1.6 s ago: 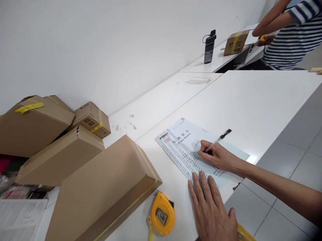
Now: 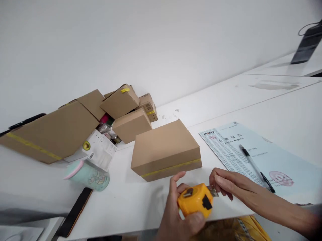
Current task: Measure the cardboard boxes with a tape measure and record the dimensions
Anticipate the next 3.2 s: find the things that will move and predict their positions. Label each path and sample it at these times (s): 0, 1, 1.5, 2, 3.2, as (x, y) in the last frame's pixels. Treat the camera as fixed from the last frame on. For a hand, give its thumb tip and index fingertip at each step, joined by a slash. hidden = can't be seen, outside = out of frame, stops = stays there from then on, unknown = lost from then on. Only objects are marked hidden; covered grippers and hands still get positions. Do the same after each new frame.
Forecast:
yellow tape measure: (195, 202) (126, 148) (124, 151) (171, 182) (137, 193)
left hand: (201, 216)/(185, 174) (123, 143)/(127, 143) (120, 145)/(124, 145) (160, 178)/(174, 172) (134, 190)/(131, 178)
right hand: (212, 178)/(220, 196) (183, 129)/(187, 134) (183, 131)/(192, 138) (160, 121)/(165, 125) (197, 136)/(188, 129)

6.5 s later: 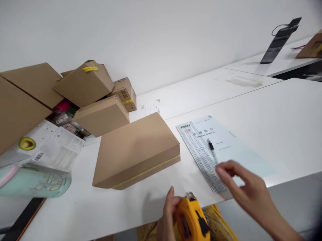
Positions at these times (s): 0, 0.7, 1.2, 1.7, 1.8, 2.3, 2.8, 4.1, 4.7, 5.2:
black and clear pen: (214, 155) (245, 158) (248, 147) stops
right hand: (216, 170)/(215, 172) (232, 145)/(228, 140) (220, 143)/(217, 149) (215, 148)/(225, 154) (215, 149)/(226, 155) (214, 150)/(224, 156) (216, 150)/(226, 156) stops

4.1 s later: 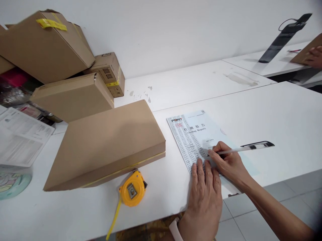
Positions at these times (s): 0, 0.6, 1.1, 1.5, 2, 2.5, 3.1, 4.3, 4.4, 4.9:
yellow tape measure: (133, 189) (133, 189) (133, 189) (133, 189) (133, 189) (133, 189) (131, 187) (20, 169) (28, 161) (47, 153)
black and clear pen: (241, 149) (240, 149) (239, 148) (240, 149) (240, 148) (240, 147) (211, 158) (206, 189) stops
left hand: (216, 189)/(213, 166) (216, 190)/(213, 167) (215, 189)/(213, 166) (216, 190)/(212, 167) (216, 190)/(213, 167) (216, 190)/(213, 167) (162, 198)/(164, 192) outside/(14, 155) outside/(21, 155) (32, 144)/(45, 141)
right hand: (205, 150)/(215, 157) (207, 149)/(216, 157) (207, 150)/(216, 157) (208, 149)/(217, 156) (209, 149)/(217, 156) (208, 149)/(218, 156) (213, 148)/(203, 140) (164, 101)/(170, 116) (152, 102)/(160, 115) (139, 110)/(145, 124)

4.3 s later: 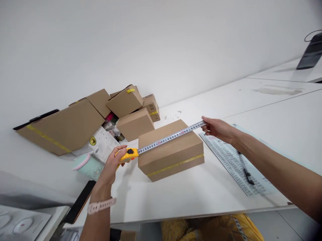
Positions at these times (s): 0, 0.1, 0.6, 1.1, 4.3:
yellow tape measure: (128, 155) (127, 154) (129, 153) (133, 156) (188, 196)
plain cardboard box with yellow tape along its side: (171, 151) (171, 151) (171, 151) (171, 151) (175, 141)
left hand: (126, 148)/(127, 148) (126, 145)/(128, 149) (129, 145)/(131, 145) (130, 152)/(135, 150) (188, 196)/(186, 180)
right hand: (199, 117)/(204, 126) (190, 119)/(197, 127) (182, 125)/(185, 135) (182, 117)/(190, 126) (184, 121)/(170, 121)

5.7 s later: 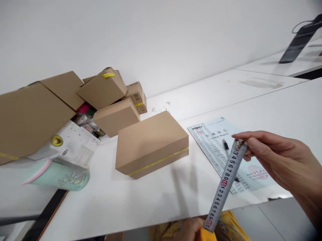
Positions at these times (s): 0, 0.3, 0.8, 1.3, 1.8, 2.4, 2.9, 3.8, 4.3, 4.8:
yellow tape measure: (207, 235) (220, 227) (188, 189) (184, 180) (179, 179) stops
black and clear pen: (227, 150) (227, 150) (235, 164) (222, 159) (275, 140) (275, 146) (270, 147) stops
right hand: (246, 138)/(234, 137) (240, 183)/(232, 182) (225, 147)/(228, 149) (228, 151)/(214, 150) (245, 146)/(245, 152) (234, 151)/(239, 157) (233, 153)/(244, 162) stops

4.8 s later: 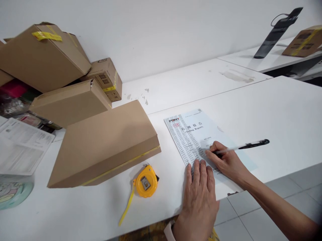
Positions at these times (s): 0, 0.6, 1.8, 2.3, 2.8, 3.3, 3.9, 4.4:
yellow tape measure: (146, 182) (146, 182) (146, 182) (146, 182) (146, 182) (146, 182) (150, 180) (157, 203)
black and clear pen: (238, 148) (237, 148) (237, 147) (238, 147) (238, 146) (239, 146) (207, 162) (207, 167)
left hand: (218, 194)/(208, 166) (218, 194)/(209, 166) (219, 195)/(208, 166) (217, 193)/(209, 166) (218, 195)/(209, 166) (218, 195)/(209, 166) (157, 182)/(152, 172) (155, 217)/(149, 180)
right hand: (204, 150)/(213, 158) (203, 150)/(212, 158) (205, 150)/(213, 157) (204, 149)/(214, 157) (205, 149)/(214, 156) (204, 149)/(214, 156) (213, 146)/(202, 140) (176, 172)/(170, 191)

